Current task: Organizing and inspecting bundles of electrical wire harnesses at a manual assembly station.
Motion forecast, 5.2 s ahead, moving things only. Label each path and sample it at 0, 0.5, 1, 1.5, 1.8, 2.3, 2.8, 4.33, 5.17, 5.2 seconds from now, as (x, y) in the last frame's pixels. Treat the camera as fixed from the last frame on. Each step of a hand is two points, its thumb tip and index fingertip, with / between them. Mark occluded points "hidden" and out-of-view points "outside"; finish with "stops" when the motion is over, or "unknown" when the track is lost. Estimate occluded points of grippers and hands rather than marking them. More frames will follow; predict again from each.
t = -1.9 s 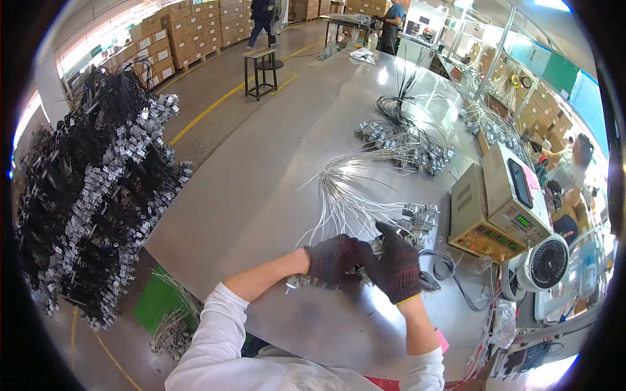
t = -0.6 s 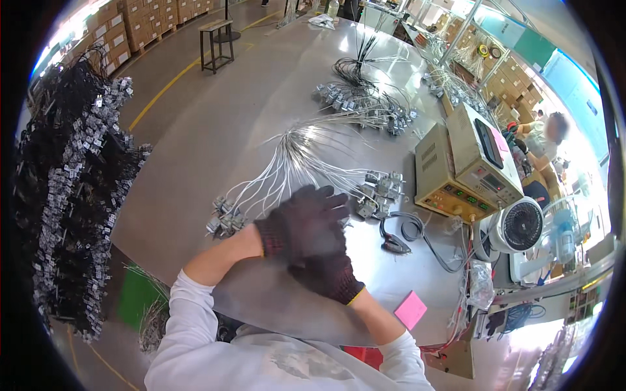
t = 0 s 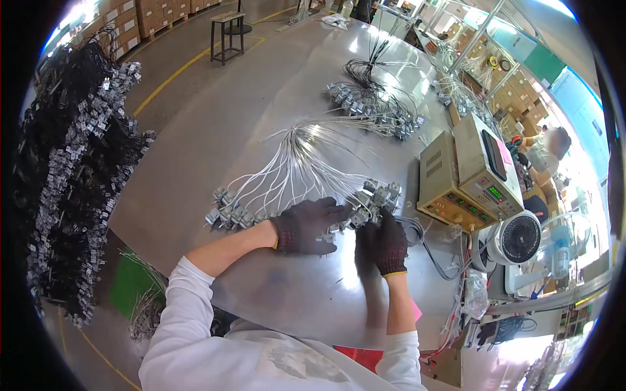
bundle of white wires with metal components: (305, 181) (300, 176) (303, 176) (291, 179) (285, 182) (280, 183) (279, 187) (275, 185) (280, 173) (281, 174)
left hand: (331, 248)/(346, 211) (325, 248)/(340, 219) (318, 249)/(336, 221) (337, 255)/(352, 221) (329, 249)/(332, 227) (335, 246)/(344, 215) (332, 258)/(333, 244) (332, 247)/(340, 207) (323, 242)/(327, 192) (323, 242)/(326, 192)
right hand: (369, 227)/(382, 211) (353, 213)/(358, 204) (343, 212)/(351, 200) (334, 251)/(333, 233) (357, 229)/(364, 220) (343, 235)/(351, 221) (343, 225)/(357, 207) (358, 227)/(367, 211) (342, 223)/(350, 216) (342, 225)/(350, 219)

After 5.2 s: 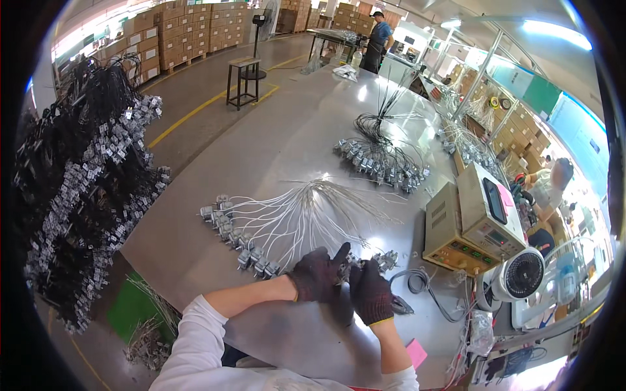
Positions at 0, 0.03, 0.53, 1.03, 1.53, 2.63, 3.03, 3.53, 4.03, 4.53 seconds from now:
bundle of white wires with metal components: (298, 225) (299, 225) (299, 226) (300, 230) (301, 231) (293, 227) (288, 234) (289, 231) (286, 228) (292, 225)
black test probe with gray cable: (401, 306) (401, 306) (401, 306) (401, 306) (401, 306) (401, 306) (401, 306) (400, 298) (403, 311) (436, 322)
left hand: (336, 290)/(342, 244) (337, 290)/(341, 244) (337, 291)/(345, 262) (333, 287)/(342, 262) (333, 289)/(338, 259) (336, 288)/(337, 252) (346, 304)/(357, 259) (337, 312)/(345, 264) (324, 312)/(335, 264) (328, 310)/(340, 262)
right hand: (356, 273)/(363, 266) (355, 274)/(362, 269) (362, 276)/(369, 264) (371, 263)/(379, 251) (386, 270)/(407, 247) (384, 277)/(381, 255) (363, 289)/(367, 268) (381, 300)/(391, 285) (388, 313)/(392, 306) (433, 318)/(445, 306)

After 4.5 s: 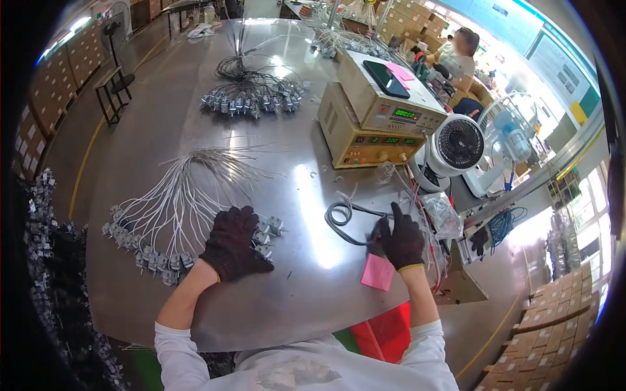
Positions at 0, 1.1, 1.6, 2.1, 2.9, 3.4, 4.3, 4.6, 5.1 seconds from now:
bundle of white wires with metal components: (188, 207) (187, 218) (183, 224) (190, 212) (194, 215) (192, 222) (192, 216) stops
black test probe with gray cable: (383, 231) (433, 213) (478, 182) (510, 156) (311, 212) (297, 211) (275, 222) (273, 223) (275, 231)
left hand: (268, 269)/(252, 216) (278, 262)/(263, 216) (271, 255)/(253, 213) (277, 261)/(260, 208) (276, 257)/(266, 210) (283, 255)/(265, 212) stops
right hand: (383, 226)/(390, 208) (431, 206)/(432, 188) (565, 159)/(563, 150) (502, 173)/(497, 162) (307, 211)/(307, 205) (298, 212)/(294, 203) (279, 218)/(274, 209) (280, 223)/(274, 214) (284, 229)/(275, 222)

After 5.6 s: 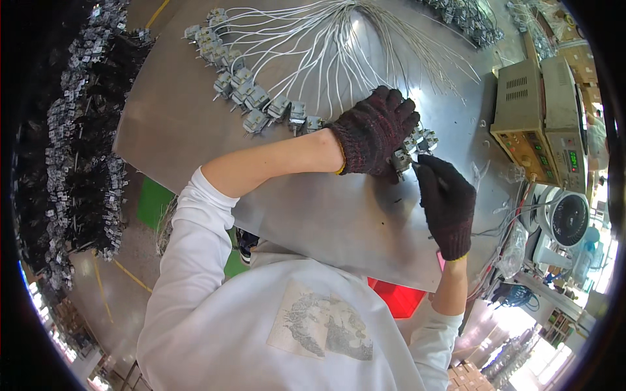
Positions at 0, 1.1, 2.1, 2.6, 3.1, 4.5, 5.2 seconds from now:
bundle of white wires with metal components: (315, 68) (320, 64) (323, 73) (323, 74) (324, 72) (324, 71) (329, 65)
black test probe with gray cable: (426, 171) (423, 165) (453, 148) (443, 147) (430, 142) (418, 132) (418, 132)
left hand: (389, 172)/(407, 117) (326, 142)/(382, 93) (370, 174)/(395, 112) (371, 174)/(396, 113) (376, 173)/(398, 113) (379, 164)/(394, 116) (377, 167)/(394, 111)
right hand: (421, 174)/(421, 163) (424, 166)/(421, 157) (445, 148)/(442, 137) (439, 150)/(438, 135) (426, 139)/(427, 127) (418, 138)/(416, 122) (416, 131)/(418, 121)

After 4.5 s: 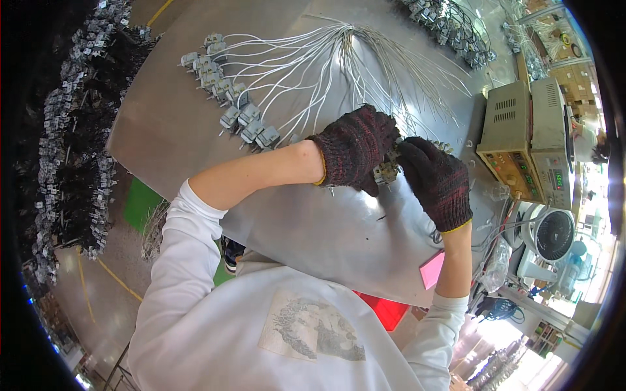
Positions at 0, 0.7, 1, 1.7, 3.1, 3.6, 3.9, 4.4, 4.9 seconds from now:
bundle of white wires with metal components: (318, 92) (324, 86) (320, 86) (322, 85) (332, 113) (334, 120) (334, 120) (322, 107) (333, 113)
black test probe with gray cable: (406, 156) (405, 157) (409, 156) (396, 153) (432, 173) (402, 175) (409, 176) (435, 181) (448, 170)
single metal component with white wire: hidden hidden hidden hidden (382, 119) (372, 29) (413, 57) stops
left hand: (366, 185)/(384, 138) (364, 187)/(383, 133) (365, 186)/(384, 133) (354, 188)/(378, 132) (359, 106)/(363, 100) (358, 51)/(349, 38) (316, 138)/(335, 75) (363, 187)/(369, 142) (380, 197)/(376, 163)
right hand: (406, 162)/(404, 146) (404, 155)/(406, 145) (405, 155)/(408, 144) (395, 166)/(391, 146) (427, 174)/(428, 161) (395, 176)/(398, 160) (403, 176)/(404, 162) (424, 179)/(424, 165) (440, 165)/(439, 154)

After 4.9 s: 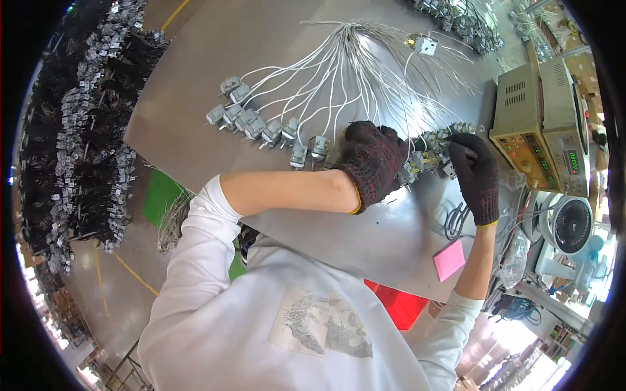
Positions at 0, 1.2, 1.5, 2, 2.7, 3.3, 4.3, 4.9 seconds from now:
bundle of white wires with metal components: (347, 98) (339, 89) (337, 88) (335, 90) (334, 90) (341, 87) (356, 90) (357, 90)
black test probe with gray cable: (464, 152) (452, 162) (450, 160) (448, 164) (431, 173) (437, 169) (463, 159) (442, 155)
left hand: (397, 180)/(391, 147) (401, 172)/(395, 148) (399, 172)/(394, 146) (393, 174)/(389, 147) (391, 174)/(388, 146) (320, 161)/(385, 119) (372, 180)/(412, 132) (372, 179)/(412, 132)
right hand: (455, 147)/(454, 136) (448, 163)/(452, 150) (446, 164)/(450, 147) (439, 163)/(441, 149) (427, 171)/(428, 156) (432, 172)/(433, 156) (451, 162)/(451, 147) (436, 159)/(438, 143)

